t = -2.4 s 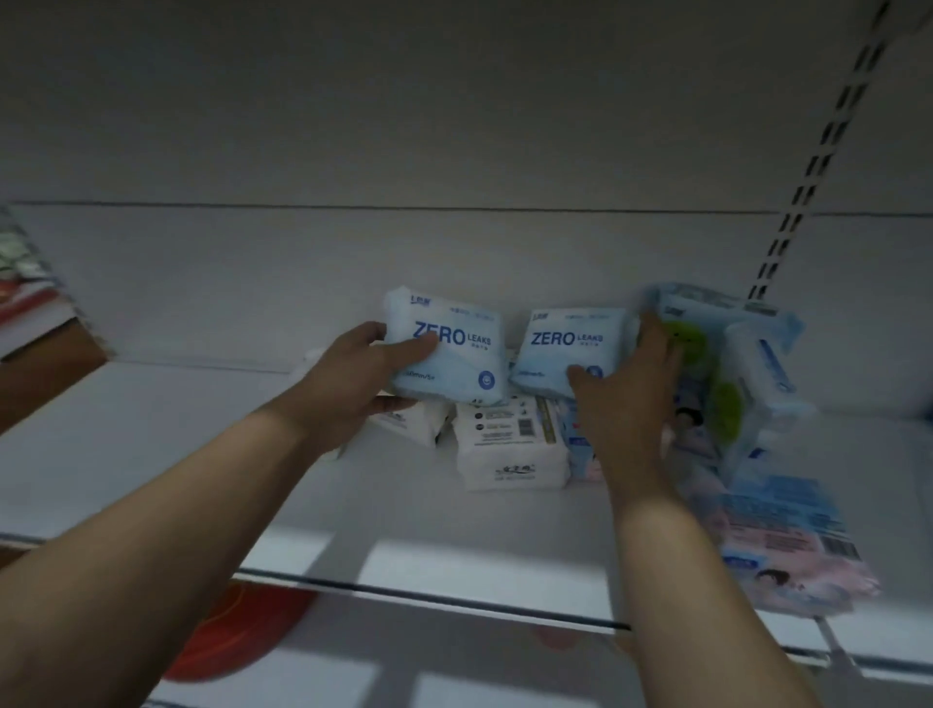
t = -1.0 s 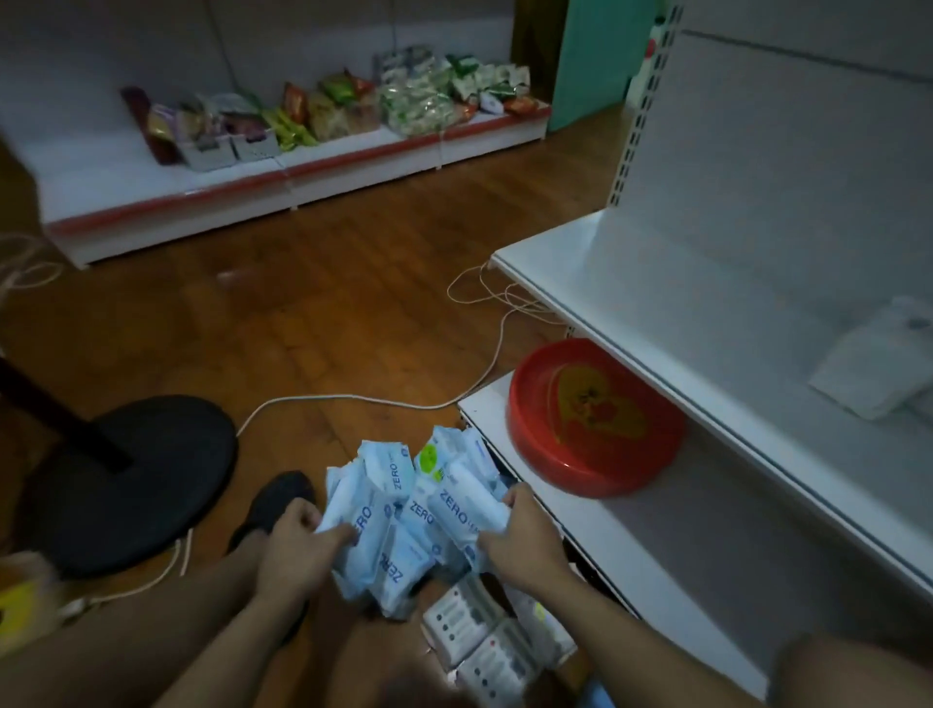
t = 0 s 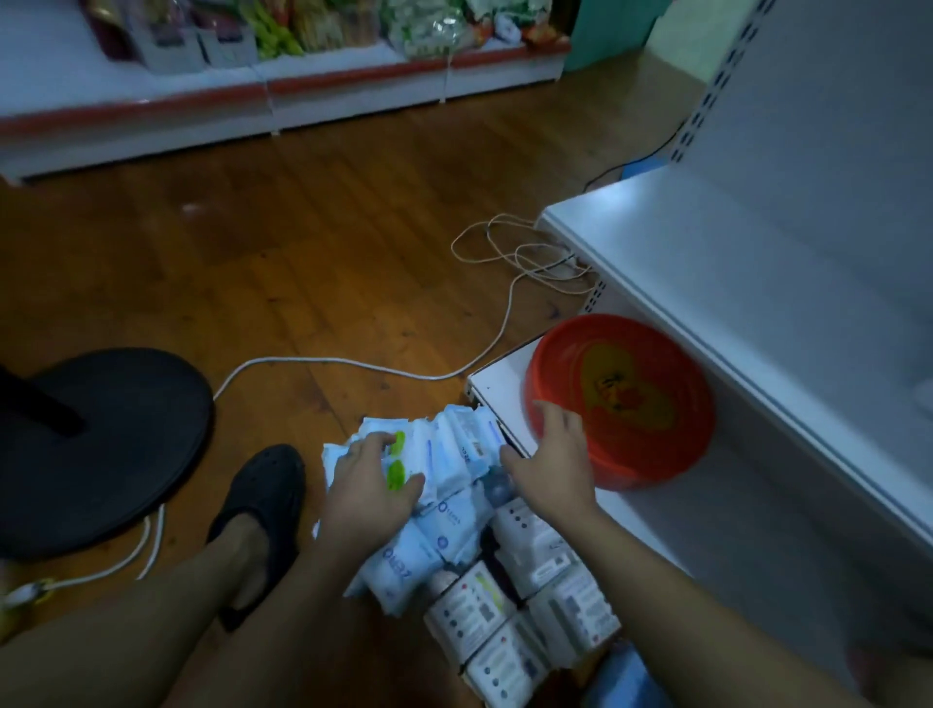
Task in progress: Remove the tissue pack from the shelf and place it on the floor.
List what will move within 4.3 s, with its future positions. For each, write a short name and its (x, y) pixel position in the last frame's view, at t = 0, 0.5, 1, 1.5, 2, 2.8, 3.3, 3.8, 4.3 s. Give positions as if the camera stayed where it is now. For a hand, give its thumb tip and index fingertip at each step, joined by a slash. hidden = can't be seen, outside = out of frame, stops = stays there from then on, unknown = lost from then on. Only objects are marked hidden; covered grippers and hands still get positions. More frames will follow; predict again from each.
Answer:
white tissue pack: outside outside outside outside outside (559, 562) (493, 597) (495, 581) (486, 609)
white tissue pack: outside outside outside outside outside (650, 545) (518, 670) (512, 642) hidden
left hand: (421, 472)/(395, 438) outside/(883, 447) outside outside outside (558, 597)/(543, 538) (493, 628)/(479, 587) (475, 631)/(475, 588) (619, 612)/(602, 546)
right hand: (505, 447)/(532, 403) outside outside outside outside (660, 614)/(687, 521) outside/(540, 665) (491, 706)/(524, 656) (696, 661)/(742, 574)

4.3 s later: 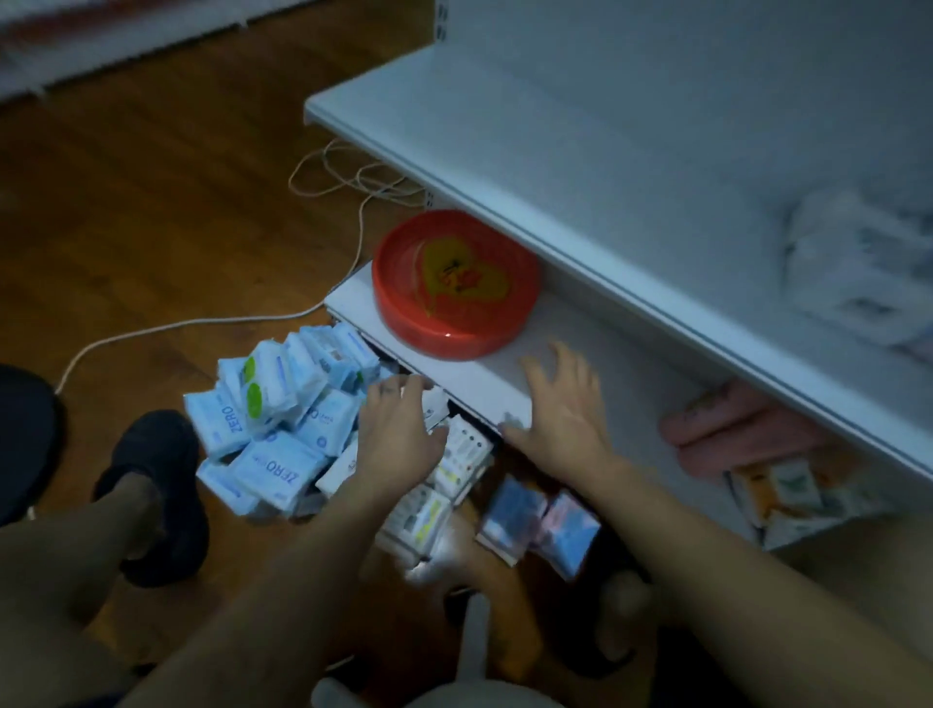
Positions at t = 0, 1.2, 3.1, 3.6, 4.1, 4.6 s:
white tissue pack: (860, 292) (842, 283) (318, 558) (325, 564) (324, 565) (329, 557)
white tissue pack: hidden (895, 208) (383, 573) (389, 582) (372, 581) (388, 580)
left hand: (445, 423)/(426, 382) (909, 310)/(920, 231) (336, 535)/(293, 534) (327, 551)/(299, 566) (337, 548)/(327, 534) (586, 417)/(573, 363)
right hand: (503, 436)/(528, 365) outside (357, 591)/(407, 528) (376, 608)/(403, 561) (370, 603)/(382, 576) (617, 421)/(636, 363)

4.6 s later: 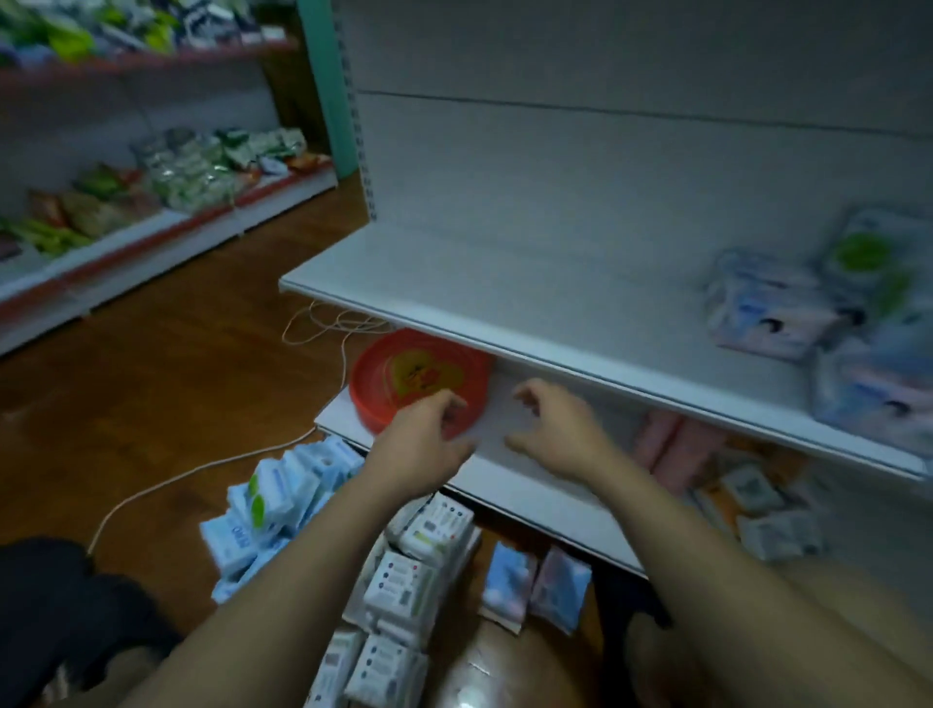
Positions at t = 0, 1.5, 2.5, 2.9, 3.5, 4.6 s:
pink and blue tissue pack: (770, 321) (781, 329) (519, 559) (496, 637) (504, 631) (483, 627)
pink and blue tissue pack: (875, 397) (887, 393) (581, 572) (548, 649) (548, 639) (562, 657)
left hand: (477, 439)/(466, 406) (792, 349)/(791, 289) (539, 592)/(498, 531) (517, 668)/(480, 623) (484, 662)/(492, 624) (694, 424)/(685, 367)
right hand: (504, 440)/(512, 398) (863, 419)/(932, 359) (578, 602)/(603, 533) (557, 674)/(570, 619) (562, 661)/(573, 619) (742, 400)/(748, 379)

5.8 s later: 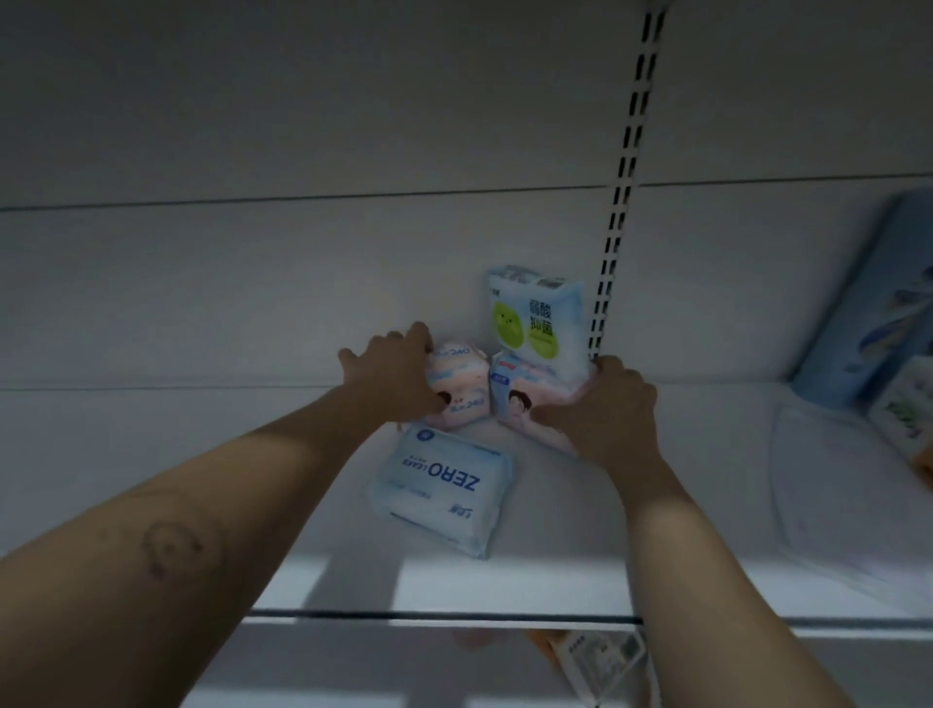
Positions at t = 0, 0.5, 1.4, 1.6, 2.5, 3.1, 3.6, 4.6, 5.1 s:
pink and blue tissue pack: (455, 384) (419, 357) outside outside outside outside stops
pink and blue tissue pack: (532, 399) (574, 377) outside outside outside outside stops
light blue ZERO tissue pack: (443, 486) (443, 486) (443, 486) (443, 486) (443, 486) (443, 486) (443, 486) (198, 607) outside
light blue ZERO tissue pack with green circles: (536, 320) (536, 320) (536, 320) (536, 320) (536, 320) (536, 320) (473, 413) (398, 477) outside
left hand: (442, 404)/(424, 347) (413, 393)/(378, 333) outside outside outside outside (343, 617)/(330, 530) (204, 676)/(159, 588) outside
right hand: (522, 410)/(581, 376) (578, 413)/(607, 377) outside/(224, 707) outside outside outside (460, 453)/(474, 435) (379, 538)/(432, 460) outside

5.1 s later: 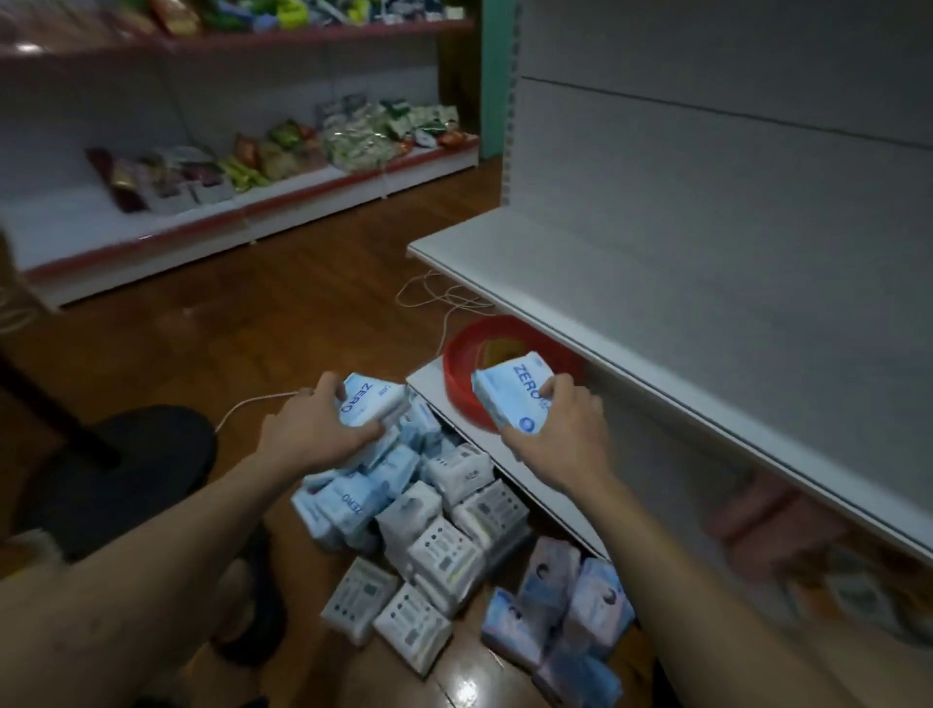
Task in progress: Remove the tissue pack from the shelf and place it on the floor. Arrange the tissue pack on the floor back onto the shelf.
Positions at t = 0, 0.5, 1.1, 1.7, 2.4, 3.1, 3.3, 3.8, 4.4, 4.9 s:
light blue ZERO tissue pack: (369, 400) (281, 462) (293, 481) (256, 524) (299, 493) (291, 500) stops
light blue ZERO tissue pack with green circles: (516, 393) (418, 443) (413, 422) (297, 527) (304, 555) stops
left hand: (388, 421)/(345, 397) (300, 462)/(258, 467) (312, 475)/(273, 482) (255, 512)/(236, 531) (286, 492)/(287, 498) (317, 436)/(310, 411) (385, 387)/(377, 348) (619, 371)/(608, 296) (539, 532)/(530, 477) (553, 590)/(543, 545)
right hand: (504, 425)/(542, 392) (395, 454)/(429, 438) (389, 435)/(420, 418) (287, 531)/(309, 525) (312, 545)/(310, 546) (355, 428)/(383, 400) (438, 383)/(469, 342) (708, 388)/(757, 332) (606, 555)/(650, 514) (599, 591)/(620, 592)

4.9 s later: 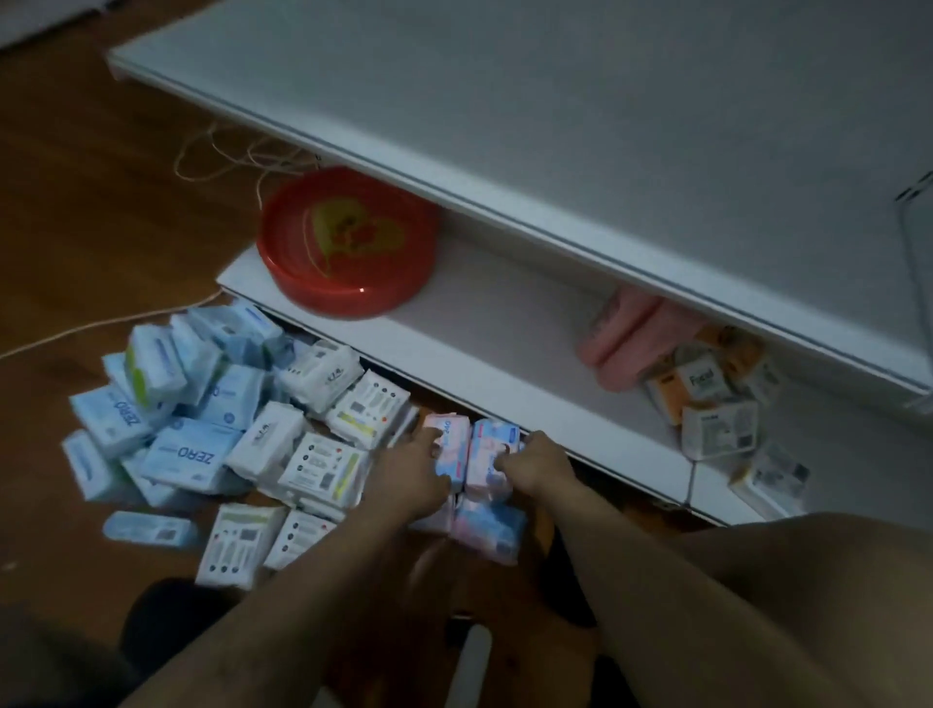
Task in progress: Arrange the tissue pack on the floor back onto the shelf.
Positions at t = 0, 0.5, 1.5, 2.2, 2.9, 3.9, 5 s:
pink and blue tissue pack: (446, 448) (446, 459) (409, 316) (636, 173) (690, 198) (676, 199) (678, 200)
pink and blue tissue pack: (491, 457) (497, 472) (556, 315) (806, 214) (775, 248) (826, 234) (844, 245)
left hand: (452, 478)/(433, 434) (455, 448)/(428, 460) (366, 320)/(418, 325) (680, 128)/(638, 136) (800, 191)/(703, 143) (718, 118)/(690, 93) (693, 232)/(651, 184)
right hand: (498, 462)/(518, 454) (489, 433)/(489, 456) (604, 332)/(543, 325) (872, 183)/(856, 191) (851, 224)/(861, 216) (883, 207)/(896, 161) (900, 284)/(902, 237)

